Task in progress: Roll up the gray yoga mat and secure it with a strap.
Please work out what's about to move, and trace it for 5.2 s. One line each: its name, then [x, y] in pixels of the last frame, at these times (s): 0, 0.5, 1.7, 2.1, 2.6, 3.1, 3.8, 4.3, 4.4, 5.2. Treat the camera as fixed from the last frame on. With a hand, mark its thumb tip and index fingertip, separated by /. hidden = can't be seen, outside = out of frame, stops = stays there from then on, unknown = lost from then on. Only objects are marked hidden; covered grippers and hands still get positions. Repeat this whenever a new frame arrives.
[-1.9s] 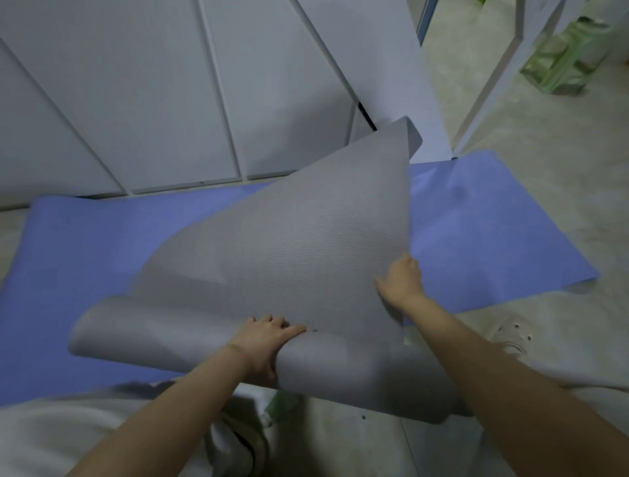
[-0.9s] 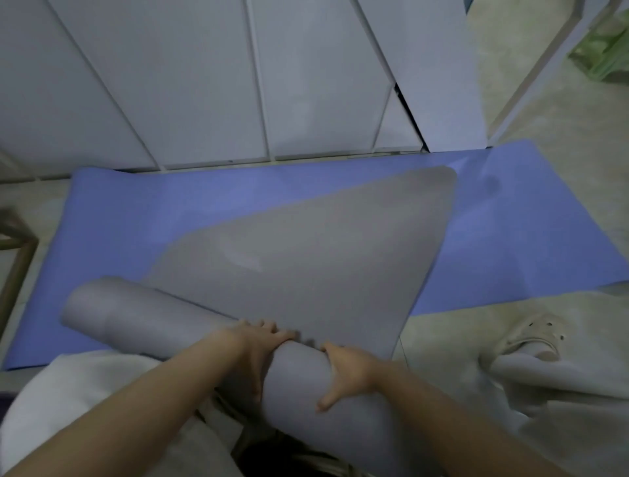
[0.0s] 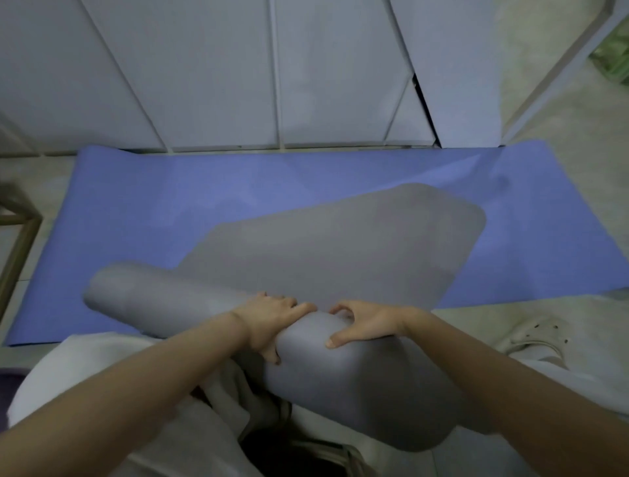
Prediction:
gray yoga mat: [310, 325] [313, 337] [313, 351] [316, 345] [314, 340] [315, 343] [328, 325] [333, 326] [335, 325] [346, 308]
left hand: [284, 359]/[315, 304] [285, 371]/[322, 323] [266, 407]/[312, 338] [285, 380]/[320, 328] [279, 379]/[316, 308] [299, 363]/[328, 306] [302, 332]/[331, 275] [318, 347]/[352, 276] [323, 362]/[355, 278] [331, 330]/[362, 276]
right hand: [323, 345]/[327, 312] [326, 391]/[328, 335] [312, 410]/[319, 357] [319, 424]/[327, 332] [324, 381]/[330, 323] [320, 360]/[332, 321] [348, 343]/[353, 287] [347, 333]/[360, 295] [350, 334]/[360, 297] [377, 341]/[373, 265]

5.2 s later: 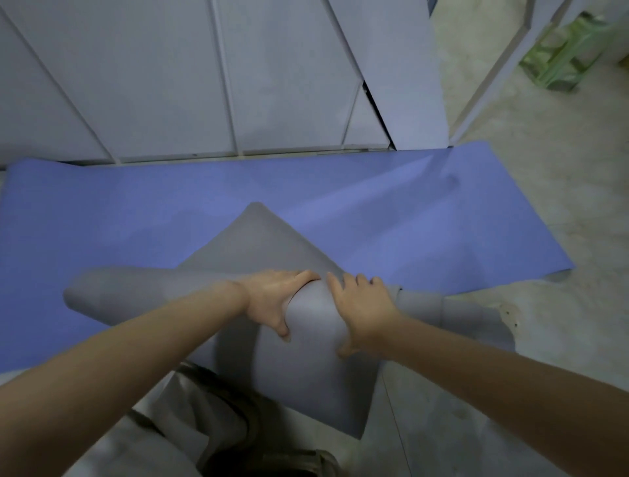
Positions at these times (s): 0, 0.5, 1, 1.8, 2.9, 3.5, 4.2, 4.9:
gray yoga mat: [305, 315] [300, 322] [309, 326] [304, 327] [296, 358] [299, 324] [284, 267] [280, 251]
left hand: [291, 338]/[320, 281] [287, 363]/[296, 279] [294, 359]/[316, 298] [302, 372]/[316, 295] [284, 383]/[327, 342] [293, 329]/[260, 312] [291, 276]/[275, 271] [262, 251]/[262, 263]
right hand: [336, 344]/[328, 270] [323, 342]/[331, 288] [329, 353]/[337, 297] [338, 367]/[336, 298] [317, 407]/[334, 353] [332, 349]/[345, 309] [301, 315]/[315, 283] [292, 291]/[306, 262]

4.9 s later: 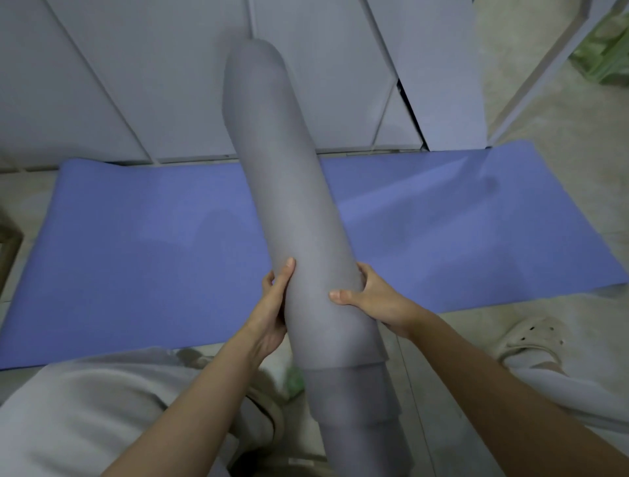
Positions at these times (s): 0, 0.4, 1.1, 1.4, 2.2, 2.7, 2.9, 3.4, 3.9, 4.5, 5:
gray yoga mat: [314, 256] [313, 242] [307, 233] [314, 215] [326, 204] [318, 186] [333, 170] [337, 127] [388, 37] [325, 14] [296, 80]
left hand: [297, 257]/[295, 267] [325, 268]/[291, 256] [302, 249]/[299, 247] [325, 264]/[290, 237] [292, 222]/[311, 229] [328, 262]/[296, 236] [339, 270]/[302, 216] [323, 201]/[307, 179] [358, 206]/[316, 132] [232, 54]/[268, 52] outside
right hand: [326, 298]/[340, 268] [322, 302]/[344, 261] [324, 289]/[326, 265] [351, 303]/[352, 247] [332, 275]/[344, 247] [349, 280]/[349, 223] [343, 247]/[351, 219] [368, 253]/[371, 213] [371, 149]/[422, 100] [319, 176]/[353, 102] [298, 170]/[348, 76]

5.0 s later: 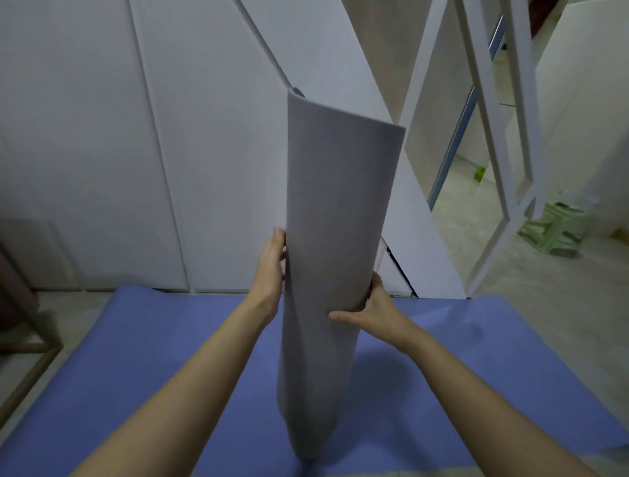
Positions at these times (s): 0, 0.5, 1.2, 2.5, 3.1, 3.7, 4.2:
gray yoga mat: [329, 270] [321, 289] [319, 330] [323, 382] [324, 398] [299, 375] [264, 370]
left hand: [279, 229]/[306, 231] [275, 242]/[301, 239] [283, 201]/[298, 220] [319, 287]/[309, 277] [290, 309]/[288, 322] [270, 266]/[274, 286] [288, 291]/[287, 299]
right hand: [327, 314]/[353, 266] [372, 226]/[360, 222] [359, 205]/[350, 199] [341, 308]/[363, 292] [313, 304]/[331, 317] [307, 316]/[323, 325] [266, 332]/[272, 333]

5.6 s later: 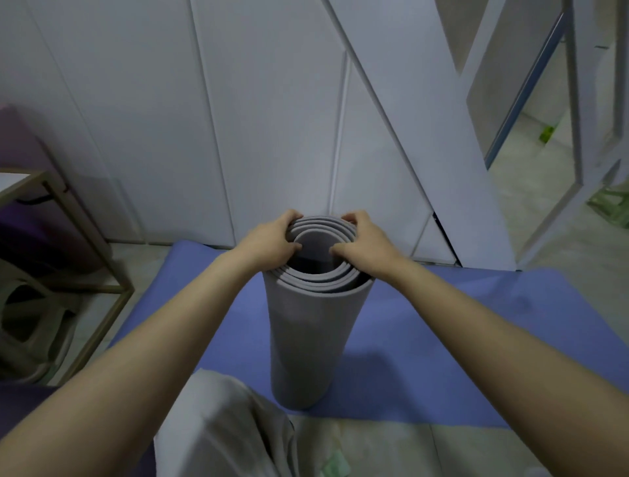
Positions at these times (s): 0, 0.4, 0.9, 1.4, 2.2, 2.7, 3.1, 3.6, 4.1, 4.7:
gray yoga mat: [313, 315] [303, 311] [263, 309] [235, 312] [158, 330] [155, 331] [208, 319] [232, 310] [246, 313] [253, 309]
black elastic strap loop: hidden hidden outside outside outside [31, 345] [153, 203] [218, 218] [222, 221] [232, 237]
left hand: [301, 242]/[302, 217] [287, 233]/[282, 219] [223, 231]/[215, 220] [177, 244]/[178, 236] outside [12, 354]/[22, 349] [129, 244]/[138, 236] [191, 254]/[201, 247] [210, 264]/[221, 257] [214, 270]/[192, 263]
right hand: [332, 248]/[343, 223] [337, 244]/[337, 228] [232, 302]/[245, 257] [201, 298]/[202, 266] [103, 309]/[119, 289] [110, 313]/[126, 291] [188, 303]/[186, 266] [210, 279]/[211, 258] [221, 229]/[219, 257] [257, 240]/[239, 243]

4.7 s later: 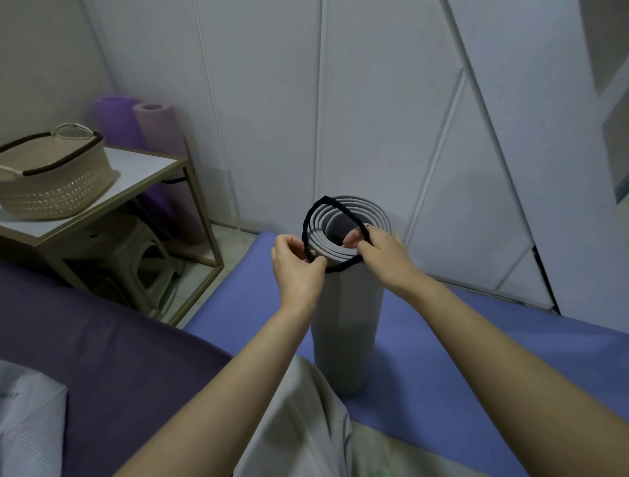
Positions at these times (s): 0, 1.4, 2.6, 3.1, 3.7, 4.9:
gray yoga mat: [347, 300] [359, 294] [356, 304] [360, 309] [356, 314] [351, 311]
black elastic strap loop: [335, 233] [373, 254] [361, 269] [363, 278] [355, 283] [349, 326]
left hand: [318, 259]/[305, 249] [338, 265]/[328, 222] [316, 256]/[332, 237] [316, 254]/[342, 246] [305, 254]/[350, 248] [307, 257]/[319, 261]
right hand: [360, 239]/[344, 240] [419, 238]/[401, 211] [389, 242]/[379, 221] [406, 240]/[381, 245] [394, 236]/[382, 240] [380, 258]/[376, 261]

